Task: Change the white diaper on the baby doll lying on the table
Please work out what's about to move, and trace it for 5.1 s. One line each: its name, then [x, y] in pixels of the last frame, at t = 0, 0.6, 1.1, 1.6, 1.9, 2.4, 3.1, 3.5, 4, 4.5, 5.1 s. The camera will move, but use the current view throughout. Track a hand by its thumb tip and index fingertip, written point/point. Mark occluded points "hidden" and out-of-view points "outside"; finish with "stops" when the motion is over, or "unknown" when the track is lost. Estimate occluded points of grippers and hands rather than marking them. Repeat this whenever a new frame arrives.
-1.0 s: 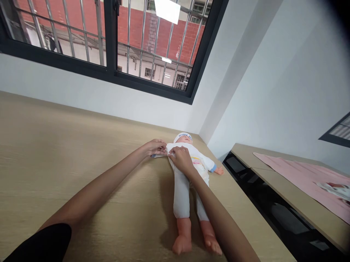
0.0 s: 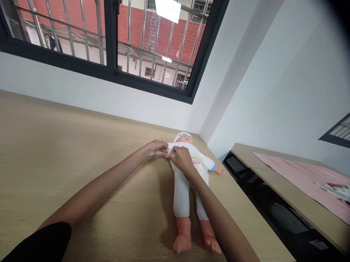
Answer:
white diaper: [197, 170] [197, 169] [197, 170] [189, 170] [194, 172] [198, 177] [195, 172] [195, 170] [202, 169] stops
left hand: [171, 149]/[168, 147] [168, 148]/[165, 145] [170, 146]/[167, 145] [172, 151]/[175, 147] [180, 158]/[182, 155] [191, 160]/[189, 160] [184, 164]/[187, 158] [172, 167]/[179, 157] [194, 171]/[197, 159] [184, 168]/[186, 155] [183, 168]/[185, 155]
right hand: [168, 154]/[171, 155] [171, 155]/[170, 156] [170, 155]/[171, 156] [189, 160]/[186, 157] [187, 161]/[184, 156] [187, 163]/[186, 155] [192, 160]/[193, 157] [215, 153]/[211, 154] [220, 163]/[218, 163] [224, 167]/[224, 164] [225, 159]/[221, 159]

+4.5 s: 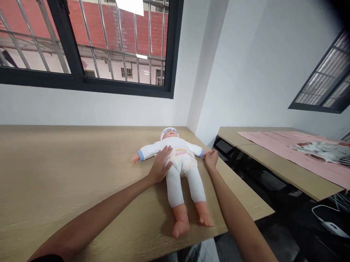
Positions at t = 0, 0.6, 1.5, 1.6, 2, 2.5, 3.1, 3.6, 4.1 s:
baby doll in white outfit: [178, 157] [178, 156] [179, 157] [179, 157] [178, 155] [174, 156] [170, 160] [176, 159] [175, 160]
left hand: [172, 162]/[172, 149] [171, 162]/[171, 149] [172, 162]/[173, 150] [172, 162]/[174, 150] [162, 153]/[163, 147] [150, 154]/[143, 152] [145, 137]/[143, 136] [141, 137]/[144, 136] [165, 152]/[171, 134]
right hand: [211, 152]/[211, 149] [209, 144]/[207, 146] unknown

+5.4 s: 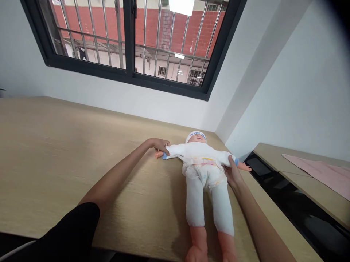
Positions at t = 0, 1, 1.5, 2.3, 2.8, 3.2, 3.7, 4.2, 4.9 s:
baby doll in white outfit: [203, 167] [202, 167] [198, 162] stops
white diaper: [205, 172] [205, 172] [205, 172] [205, 172] [205, 172] [203, 165] [203, 165] [202, 165] [200, 164]
left hand: [170, 156]/[169, 150] [170, 153]/[171, 152] [167, 149]/[167, 146] [171, 150]/[173, 146] [195, 150]/[196, 150] [201, 157]/[199, 154] [201, 158]/[199, 154] [198, 157]/[198, 153] [190, 155]/[190, 151]
right hand: [229, 157]/[222, 156] [231, 157]/[227, 156] [239, 160]/[235, 164] [239, 163]/[239, 167] [233, 155]/[234, 153] [202, 157]/[201, 154] [208, 154]/[206, 155] [221, 152]/[217, 152] [252, 162]/[250, 164]

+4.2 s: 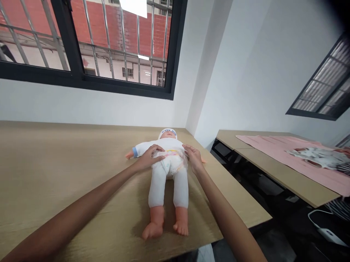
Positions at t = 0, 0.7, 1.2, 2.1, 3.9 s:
baby doll in white outfit: [170, 159] [170, 159] [170, 159] [170, 161] [184, 198]
left hand: [165, 156]/[165, 152] [157, 156]/[158, 152] [156, 165]/[154, 160] [166, 174]/[157, 162] [156, 188]/[160, 177]
right hand: [185, 146]/[182, 147] [212, 148]/[211, 150] [242, 160]/[232, 167] [190, 160]/[189, 164] [234, 186]/[205, 171]

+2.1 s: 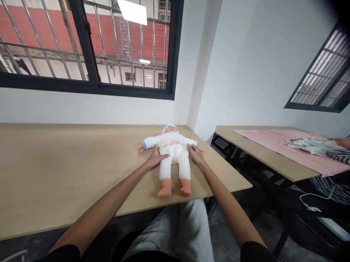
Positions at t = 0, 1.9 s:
baby doll in white outfit: [173, 148] [183, 168]
right hand: [188, 145]/[188, 149] [217, 156]/[199, 150]

